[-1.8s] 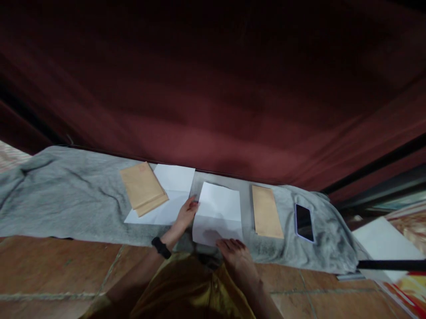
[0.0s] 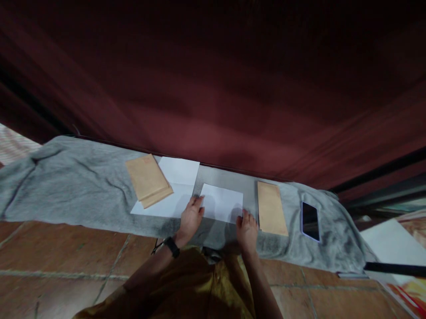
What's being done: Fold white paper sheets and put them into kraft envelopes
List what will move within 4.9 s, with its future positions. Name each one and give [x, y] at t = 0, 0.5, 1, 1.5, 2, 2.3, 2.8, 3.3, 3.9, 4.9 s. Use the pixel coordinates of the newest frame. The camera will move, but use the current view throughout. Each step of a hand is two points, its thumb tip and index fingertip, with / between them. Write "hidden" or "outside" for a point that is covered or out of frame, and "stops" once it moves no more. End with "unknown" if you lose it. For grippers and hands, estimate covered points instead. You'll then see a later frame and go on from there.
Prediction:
left hand: [200, 208]/[203, 197] [219, 206]/[223, 195] [215, 202]/[213, 190] [217, 206]/[223, 194] [213, 198]/[211, 186] [217, 202]/[217, 191] [214, 210]/[214, 198] [210, 210]/[212, 198] [218, 199]/[218, 188] [207, 200]/[203, 198]
right hand: [242, 219]/[243, 212] [222, 204]/[222, 195] [230, 207]/[235, 197] [221, 200]/[220, 191] [229, 202]/[234, 193] [233, 204]/[238, 195] [233, 204]/[238, 195] [219, 205]/[220, 195] [229, 206]/[233, 195] [230, 207]/[232, 197]

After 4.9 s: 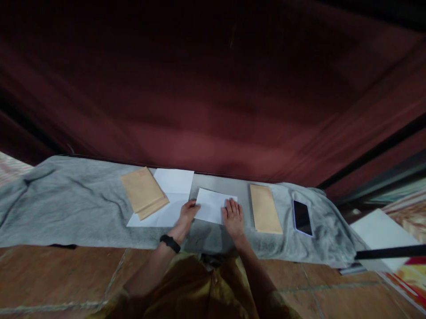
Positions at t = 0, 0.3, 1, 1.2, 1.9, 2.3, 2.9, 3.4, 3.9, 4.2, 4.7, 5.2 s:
white paper sheet: [214, 206] [217, 196] [217, 208] stops
left hand: [203, 206]/[199, 205] [209, 194]/[209, 193] unknown
right hand: [225, 211]/[227, 202] [218, 212]/[219, 198] [241, 220]/[243, 211] [228, 217]/[227, 205] [220, 212]/[218, 201] [226, 210]/[231, 200] [218, 210]/[217, 201] [222, 213]/[224, 202] [226, 217]/[229, 205] [230, 220]/[233, 208] [216, 211]/[215, 202] [225, 199]/[223, 194]

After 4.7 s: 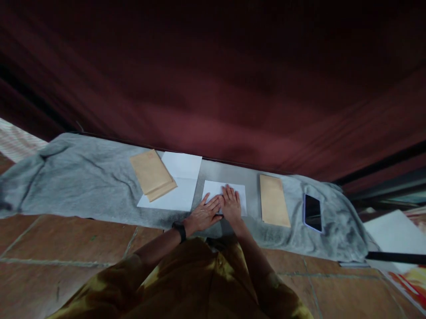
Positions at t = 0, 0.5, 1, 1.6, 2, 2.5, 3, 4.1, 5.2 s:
white paper sheet: [224, 198] [224, 198] [224, 197] [225, 198] [226, 198] [224, 198] [223, 200] [224, 199] [227, 209]
left hand: [221, 218]/[224, 204] [219, 214]/[224, 203] [219, 204]/[221, 192] [220, 198]/[216, 184] [221, 198]/[217, 184] [220, 210]/[222, 197] [220, 214]/[224, 202] [210, 196]/[207, 194] [211, 219]/[211, 218]
right hand: [222, 198]/[222, 189] [232, 186]/[231, 182] [225, 198]/[225, 188] [233, 202]/[237, 192] [245, 205]/[247, 197] [227, 206]/[229, 195] [225, 210]/[225, 198] [225, 219]/[226, 207] [234, 228]/[230, 213]

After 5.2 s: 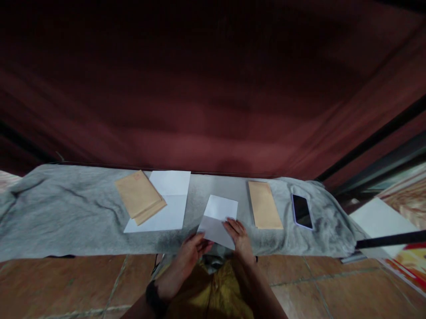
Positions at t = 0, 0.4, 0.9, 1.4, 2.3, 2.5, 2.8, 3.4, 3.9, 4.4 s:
white paper sheet: [219, 221] [220, 221] [221, 218] [220, 211] stops
left hand: [204, 234]/[203, 233] [203, 228]/[205, 218] [204, 225]/[208, 225] [206, 218]/[207, 220] [198, 210]/[200, 197] [198, 212]/[200, 198] [200, 211]/[202, 200] [221, 210]/[223, 200] [216, 222]/[221, 210] [213, 213]/[213, 201]
right hand: [228, 240]/[222, 224] [235, 238]/[226, 226] [237, 230]/[230, 222] [233, 225]/[228, 220] unknown

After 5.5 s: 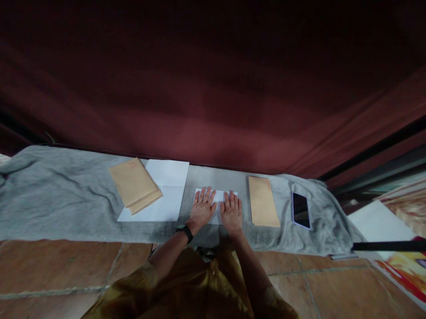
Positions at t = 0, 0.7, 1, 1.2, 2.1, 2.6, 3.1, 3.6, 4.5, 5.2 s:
left hand: [215, 204]/[215, 193] [213, 210]/[215, 199] [210, 212]/[207, 198] [205, 214]/[202, 199] [207, 234]/[208, 217] [218, 218]/[220, 205] [220, 206]/[221, 194] [217, 233]/[220, 218] [215, 244]/[218, 225] [204, 231]/[204, 214]
right hand: [223, 204]/[226, 194] [219, 206]/[219, 196] [223, 208]/[227, 197] [228, 211]/[232, 199] [224, 229]/[227, 215] [227, 231]/[230, 216] [226, 231]/[229, 216] [229, 228]/[229, 214] [217, 213]/[216, 201] [235, 218]/[239, 209]

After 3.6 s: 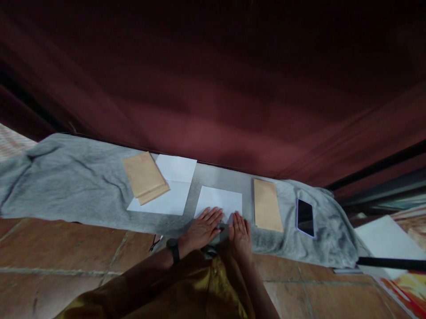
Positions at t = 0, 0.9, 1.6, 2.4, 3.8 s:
white paper sheet: [219, 205] [219, 204] [219, 205] [230, 189] [216, 207]
left hand: [220, 231]/[224, 216] [216, 241]/[221, 223] [207, 227]/[208, 211] [205, 226]/[204, 209] [204, 205]/[207, 198]
right hand: [231, 227]/[232, 214] [221, 211]/[220, 200] [238, 218]/[242, 209] [248, 199]/[247, 200] [233, 214]/[234, 204]

